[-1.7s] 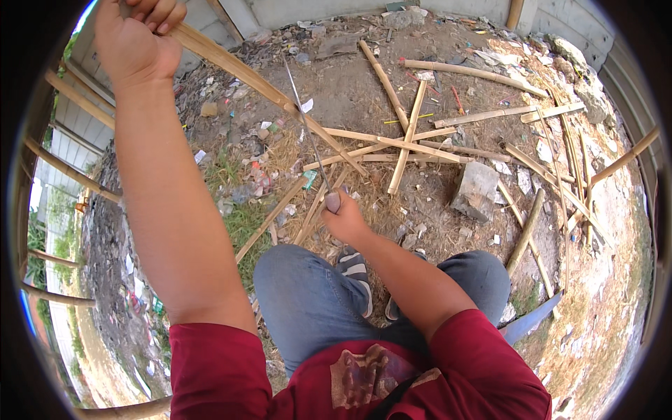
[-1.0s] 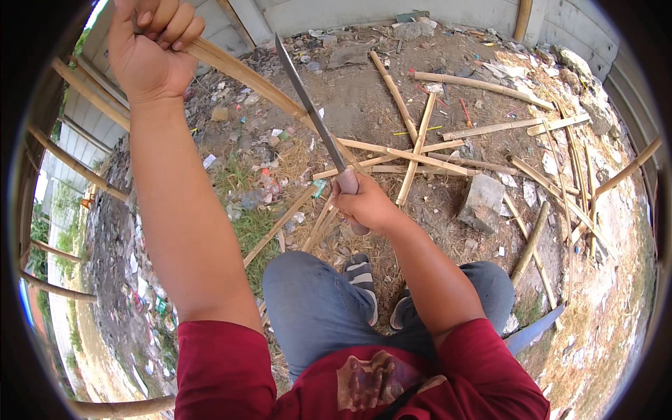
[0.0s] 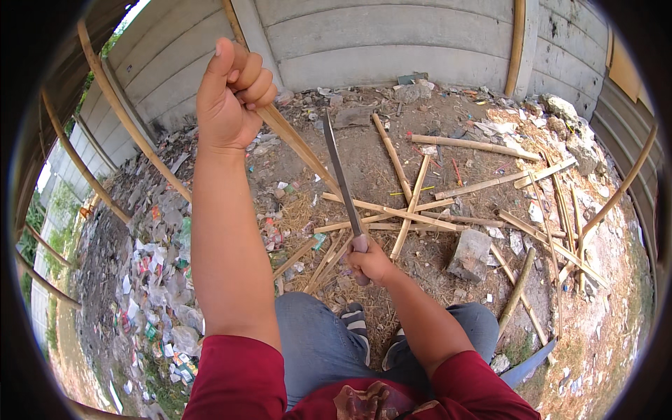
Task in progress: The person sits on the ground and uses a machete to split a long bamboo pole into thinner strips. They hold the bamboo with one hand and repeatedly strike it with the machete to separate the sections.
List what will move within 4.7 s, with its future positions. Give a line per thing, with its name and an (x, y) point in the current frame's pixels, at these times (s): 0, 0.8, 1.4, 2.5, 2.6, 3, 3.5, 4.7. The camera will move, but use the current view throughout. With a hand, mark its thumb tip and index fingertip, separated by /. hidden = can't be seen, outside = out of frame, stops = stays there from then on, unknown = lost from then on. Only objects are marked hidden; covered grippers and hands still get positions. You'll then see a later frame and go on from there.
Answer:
machete: (346, 197) (350, 212) (325, 193) (345, 242) (329, 227) (351, 248) (355, 257) (446, 226)
long bamboo strip: (298, 145) (300, 158) (292, 163) (285, 171) (286, 170) (273, 177) (257, 214) (279, 275)
left hand: (213, 42)/(225, 82) (202, 55)/(218, 95) (181, 69)/(201, 102) (196, 48)/(196, 76) (194, 49)/(193, 78) (158, 85)/(162, 112) (103, 191)/(121, 201) (132, 350)/(137, 361)
right hand: (347, 258)/(350, 255) (346, 266)/(350, 264) (326, 255)/(336, 257) (338, 278)/(341, 279) (332, 275)/(336, 274) (345, 283)/(348, 285) (352, 287)/(354, 287) (450, 249)/(456, 254)

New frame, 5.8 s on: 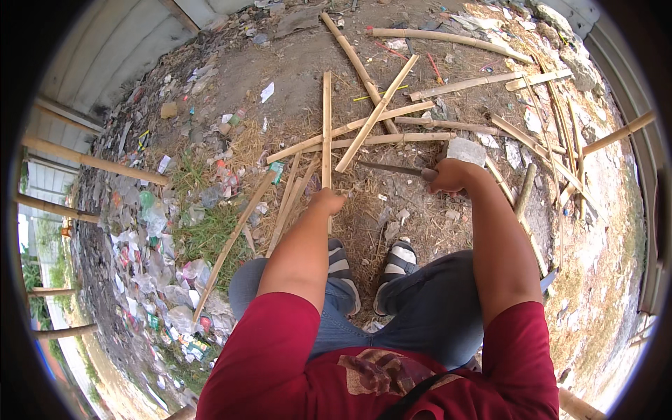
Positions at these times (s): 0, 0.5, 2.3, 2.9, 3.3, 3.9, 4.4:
machete: (404, 170) (407, 165) (373, 171) (381, 125) (336, 143) (324, 203) (299, 183)
wide bamboo strip: (327, 147) (335, 150) (315, 144) (236, 131) (264, 170) (265, 159) (260, 168)
left hand: (344, 198)/(327, 193) (348, 226)/(328, 214) (323, 199)/(320, 200) (150, 105)/(147, 98) (158, 96)/(166, 97) (169, 86)/(180, 88) (149, 101)/(160, 113)
right hand: (433, 191)/(439, 187) (431, 189)/(441, 185) (395, 192)/(403, 187) (406, 161)/(416, 156) (345, 198)/(351, 187) (333, 234)/(339, 221) (324, 237)/(328, 226)

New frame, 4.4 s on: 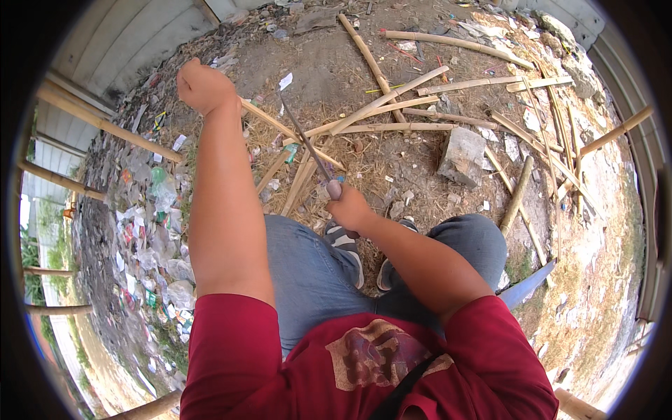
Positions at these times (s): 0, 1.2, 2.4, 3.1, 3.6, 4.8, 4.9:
machete: (312, 152) (344, 166) (299, 146) (289, 134) (297, 138) (279, 145) (279, 143)
wide bamboo strip: (281, 128) (300, 119) (258, 131) (257, 127) (264, 127) (264, 134) (263, 134)
left hand: (192, 60)/(201, 71) (228, 37)/(238, 41) (175, 103)/(181, 108) (186, 94)/(192, 101) (189, 93)/(194, 100) (172, 104)/(177, 109) (170, 104)/(176, 109)
right hand: (332, 202)/(336, 194) (342, 197)/(347, 199) (330, 194)/(333, 184) (325, 185)/(329, 175) (327, 189)/(332, 179) (311, 195)/(315, 185) (311, 194)/(314, 185)

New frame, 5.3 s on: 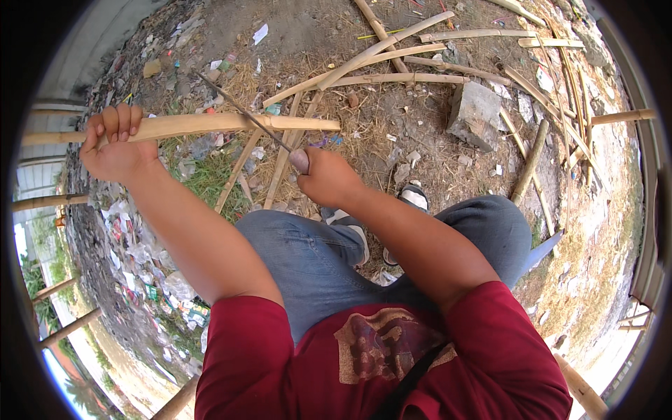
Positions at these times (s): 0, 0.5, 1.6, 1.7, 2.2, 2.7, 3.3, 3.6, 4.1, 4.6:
machete: (262, 128) (322, 129) (339, 139) (305, 125) (275, 141) (306, 129) (329, 141) (261, 137) (256, 130) (312, 136)
left hand: (91, 128)/(100, 131) (94, 119)/(103, 121) (95, 109)/(102, 117) (98, 105)/(104, 116) (96, 153)/(105, 159) (94, 135)/(104, 142) (95, 137)/(106, 142) (97, 145)/(107, 146) (95, 146)/(106, 147) (97, 134)/(105, 144)
right hand: (305, 177)/(308, 164) (337, 169)/(345, 167) (340, 180)/(345, 177) (321, 175)/(326, 167) (311, 187)/(313, 175) (329, 179)/(332, 168) (337, 181)/(346, 174) (315, 179)/(319, 167) (301, 185)/(307, 172) (326, 182)/(335, 174)

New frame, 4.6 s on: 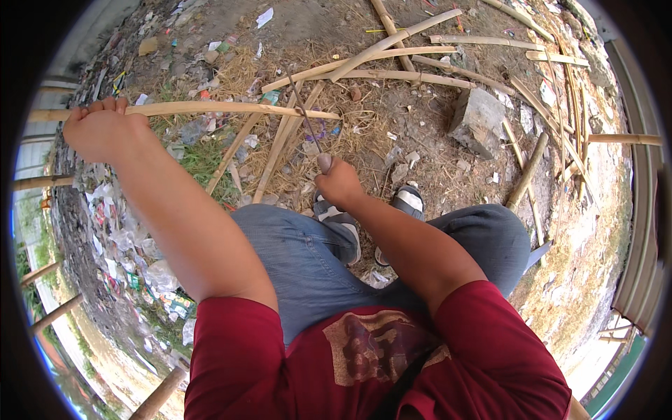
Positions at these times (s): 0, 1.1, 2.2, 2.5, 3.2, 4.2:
machete: (311, 128) outside (377, 3) (390, 18) (346, 45) outside
wide bamboo strip: (229, 107) (268, 20) (336, 34) (307, 35) (344, 33) (312, 21)
left hand: (81, 114)/(89, 126) (30, 207)/(41, 203) (252, 110)/(237, 103) (237, 107)/(223, 98) (280, 89)/(265, 77) (240, 111)/(232, 102)
right hand: (321, 177)/(331, 169) (440, 36)/(437, 32) (431, 92)/(442, 65) (459, 74)/(468, 68) (438, 86)/(444, 76) (476, 65)/(481, 61)

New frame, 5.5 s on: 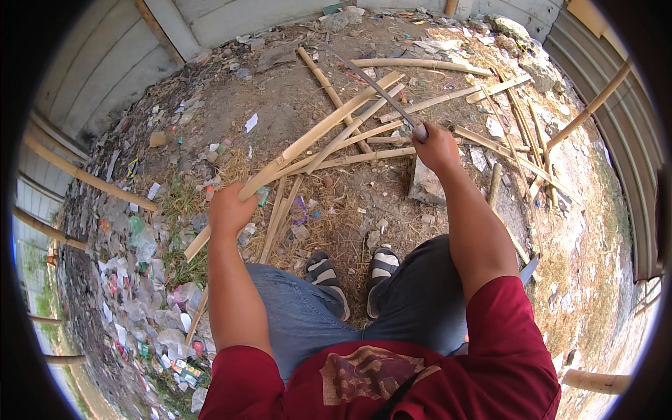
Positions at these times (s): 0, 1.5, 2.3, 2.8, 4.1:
machete: (380, 91) (348, 113) (390, 73) (388, 80) (375, 96)
wide bamboo strip: (294, 151) (295, 145) (289, 138) (290, 140) (299, 146)
left hand: (251, 197)/(245, 192) (256, 194)/(244, 190) (254, 183)/(231, 178) (258, 184)/(234, 179) (267, 182)/(244, 179)
right hand: (414, 137)/(421, 134) (401, 143)/(405, 137) (414, 130)/(421, 129) (412, 133)/(416, 131) (413, 144)/(419, 141)

